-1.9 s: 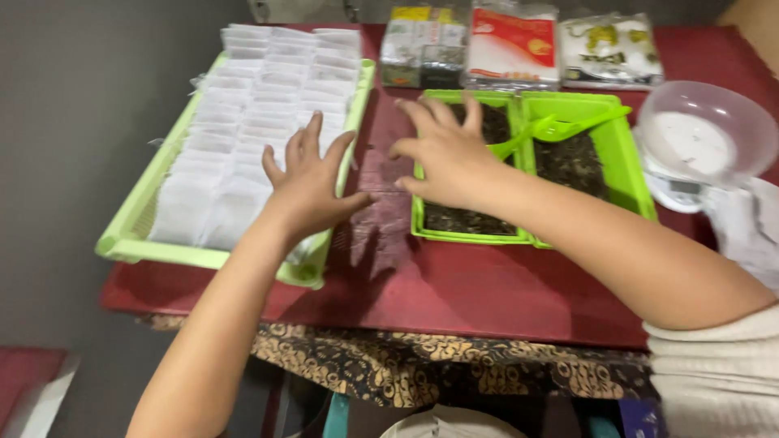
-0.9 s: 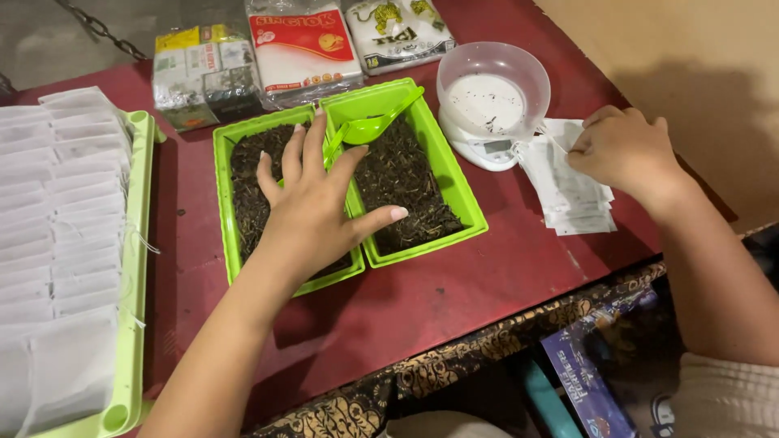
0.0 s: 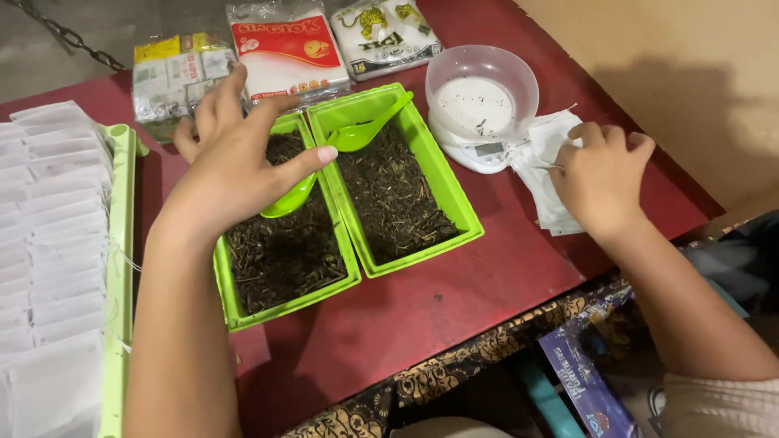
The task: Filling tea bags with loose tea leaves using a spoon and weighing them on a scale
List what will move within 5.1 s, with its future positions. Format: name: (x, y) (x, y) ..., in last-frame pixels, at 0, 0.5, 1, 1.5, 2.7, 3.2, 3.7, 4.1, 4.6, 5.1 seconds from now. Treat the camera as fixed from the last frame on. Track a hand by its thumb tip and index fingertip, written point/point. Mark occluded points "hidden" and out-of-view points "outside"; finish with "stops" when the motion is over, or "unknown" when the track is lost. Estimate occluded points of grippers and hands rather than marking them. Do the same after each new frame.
white drawstring tea bag: (547, 148) (530, 139) (269, 98) (277, 137) (272, 142) (286, 154) (273, 134) (272, 128) (271, 135) (266, 127)
left hand: (330, 154)/(299, 108) (295, 173)/(303, 118) (278, 140)/(277, 123) (282, 134)/(273, 137) (282, 131)/(285, 142) (287, 133)/(285, 142) (263, 133)/(266, 140) (260, 124)/(265, 128) (265, 126)/(268, 135) (253, 116)/(259, 123)
right hand: (566, 167)/(570, 157) (543, 138)/(553, 140) (342, 100)/(345, 97) (306, 118)/(286, 100) (284, 116)/(301, 124) (283, 121)/(297, 131) (293, 126)/(307, 134) (304, 133)/(304, 139) (298, 137)/(293, 129) (285, 133)/(301, 121)

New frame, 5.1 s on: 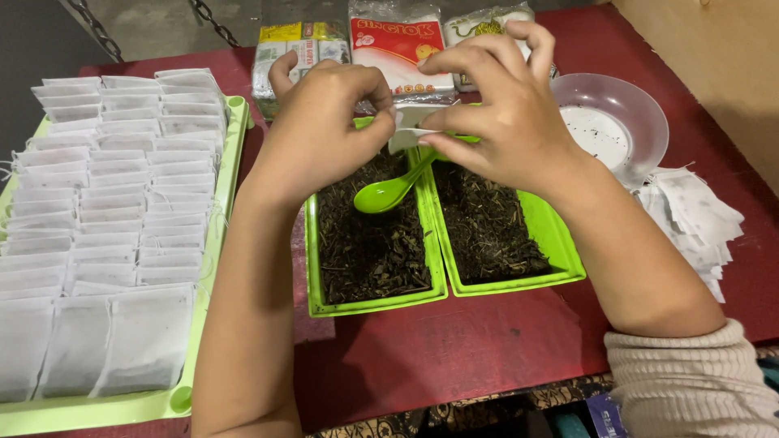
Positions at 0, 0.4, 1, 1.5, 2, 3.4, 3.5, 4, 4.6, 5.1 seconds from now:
white drawstring tea bag: (410, 130) (421, 165) (418, 163) (421, 173) (419, 168) (419, 160) (422, 163) (424, 172) (426, 173) (425, 182)
left hand: (388, 115)/(389, 123) (431, 148)/(422, 135) (418, 156)/(405, 142) (420, 162)/(408, 148) (424, 151)/(414, 145) (416, 151)/(416, 152) (412, 160)/(430, 148) (429, 164)/(414, 153) (436, 182)/(428, 161) (414, 181)/(424, 163)
right hand: (411, 137)/(430, 128) (415, 136)/(442, 133) (447, 145)/(444, 146) (440, 152)/(447, 146) (448, 151)/(454, 143) (446, 162)/(452, 162) (441, 160)/(454, 161) (443, 150)/(451, 145) (439, 163)/(443, 165) (448, 160)/(457, 155)

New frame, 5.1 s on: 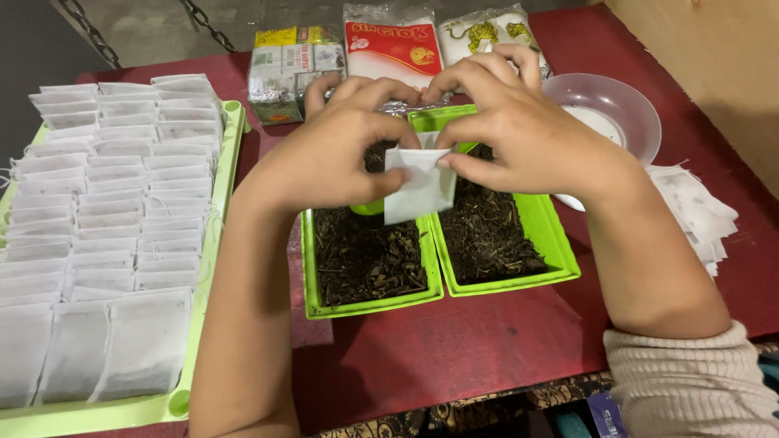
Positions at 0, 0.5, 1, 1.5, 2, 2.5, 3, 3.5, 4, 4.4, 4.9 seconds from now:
white drawstring tea bag: (419, 183) (409, 188) (415, 171) (414, 186) (420, 181) (416, 160) (418, 163) (419, 168) (417, 158) (417, 158) (416, 166)
left hand: (408, 182)/(418, 164) (418, 194)/(406, 168) (419, 174)/(410, 157) (426, 176)/(417, 166) (422, 168)/(417, 163) (419, 128)/(430, 127) (413, 164)/(426, 152) (416, 158)/(412, 149) (416, 160)/(415, 154) (411, 158)/(417, 149) (410, 151)/(402, 149)
right hand: (441, 160)/(451, 156) (438, 176)/(457, 165) (441, 161)/(455, 157) (441, 164)/(453, 159) (448, 163)/(462, 159) (445, 163)/(458, 165) (437, 156)/(454, 151) (430, 151)/(447, 153) (433, 148)/(444, 152) (436, 152)/(439, 146) (446, 147)/(457, 146)

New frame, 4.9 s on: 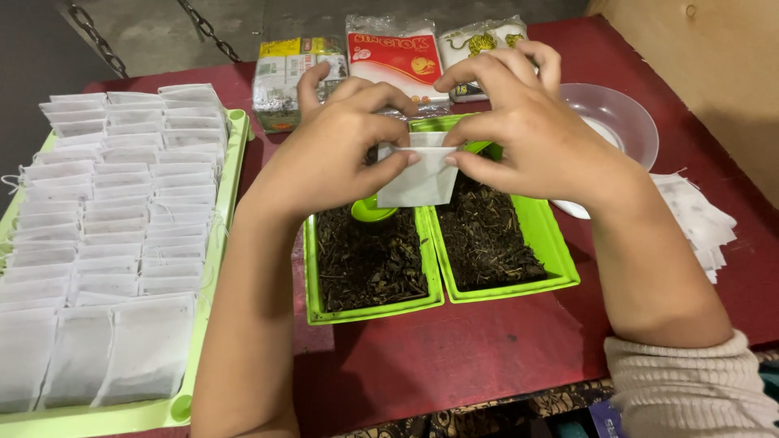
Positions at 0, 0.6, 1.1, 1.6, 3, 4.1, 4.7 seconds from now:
white drawstring tea bag: (417, 174) (405, 125) (406, 134) (422, 128) (333, 121) (335, 122) (339, 124)
green plastic spoon: (374, 212) (374, 212) (374, 212) (374, 212) (388, 190) (370, 129) (392, 147)
left hand: (411, 159)/(404, 157) (446, 176)/(391, 39) (412, 176)/(413, 104) (432, 175)/(428, 79) (360, 115)/(345, 78) (362, 115)/(347, 76) (367, 119)/(350, 81)
right hand: (447, 155)/(458, 154) (416, 131)/(423, 135) (426, 136)/(417, 136) (426, 145)/(425, 120) (397, 191)/(391, 179) (387, 143)/(395, 119) (411, 133)/(419, 131)

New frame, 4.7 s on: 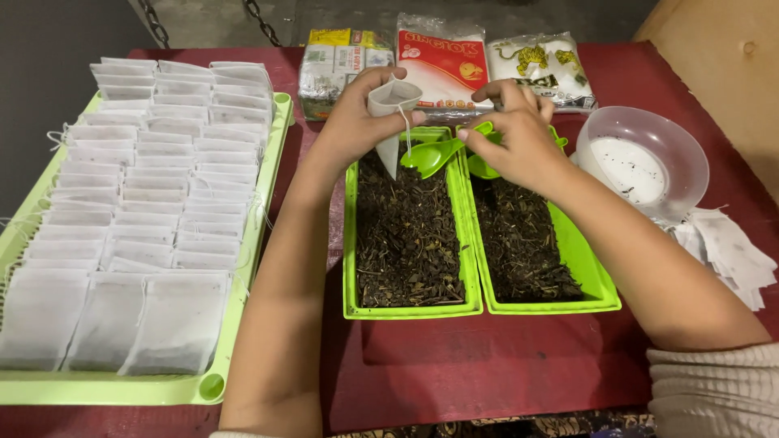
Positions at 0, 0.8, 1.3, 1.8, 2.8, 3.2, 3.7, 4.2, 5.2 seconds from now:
white drawstring tea bag: (391, 119) (386, 124) (397, 148) (406, 158) (376, 112) (380, 114) (387, 117) (392, 121) (394, 125)
green plastic spoon: (447, 148) (476, 126) (481, 94) (476, 104) (447, 203) (459, 239) (486, 204) (486, 202) (445, 240)
left hand: (421, 117)/(408, 77) (412, 132)/(405, 86) (427, 160)/(429, 117) (434, 171)/(442, 107) (405, 113)/(393, 77) (410, 115)/(398, 80) (416, 119)/(406, 84) (420, 122)/(408, 91) (421, 131)/(411, 94)
right hand: (460, 137)/(467, 136) (506, 91)/(520, 115) (519, 61)/(524, 73) (507, 88)/(504, 95) (454, 179)/(457, 189) (465, 216)/(466, 227) (511, 191)/(500, 191) (528, 209)/(499, 192) (459, 237)/(455, 231)

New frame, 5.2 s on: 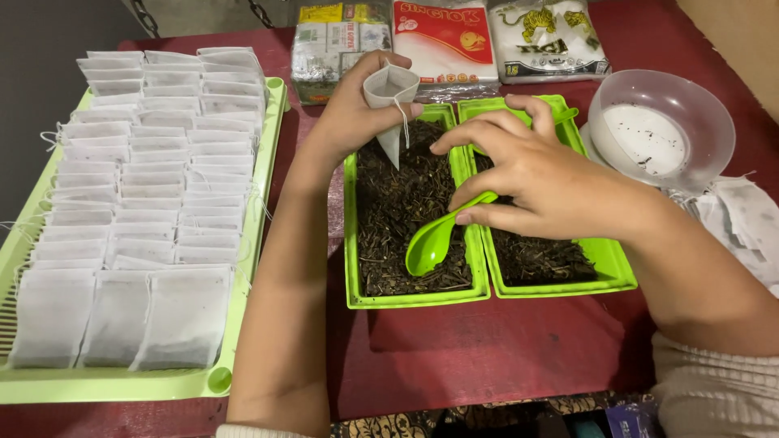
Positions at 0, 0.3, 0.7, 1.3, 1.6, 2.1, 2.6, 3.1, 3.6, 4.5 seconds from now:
white drawstring tea bag: (391, 106) (391, 106) (393, 108) (399, 120) (415, 134) (431, 149) (361, 78) (377, 92) (383, 95) (429, 136)
green plastic spoon: (446, 227) (446, 225) (449, 229) (478, 155) (523, 80) (489, 85) (501, 75) (441, 158) (450, 168) (504, 66)
left hand: (420, 110)/(407, 71) (419, 109)/(407, 74) (420, 113)/(407, 72) (425, 128)/(423, 91) (443, 147)/(438, 113) (455, 163)/(471, 107) (386, 75)/(368, 30) (407, 92)/(393, 51) (412, 95)/(396, 61) (461, 146)/(463, 72)
right hand: (462, 223)/(457, 216) (459, 219)/(456, 218) (460, 215)/(461, 219) (498, 118)/(488, 117) (572, 35)/(571, 59) (512, 108)/(511, 82) (540, 53)/(544, 64) (456, 159)/(447, 148) (460, 141)/(487, 160) (553, 37)/(553, 49)

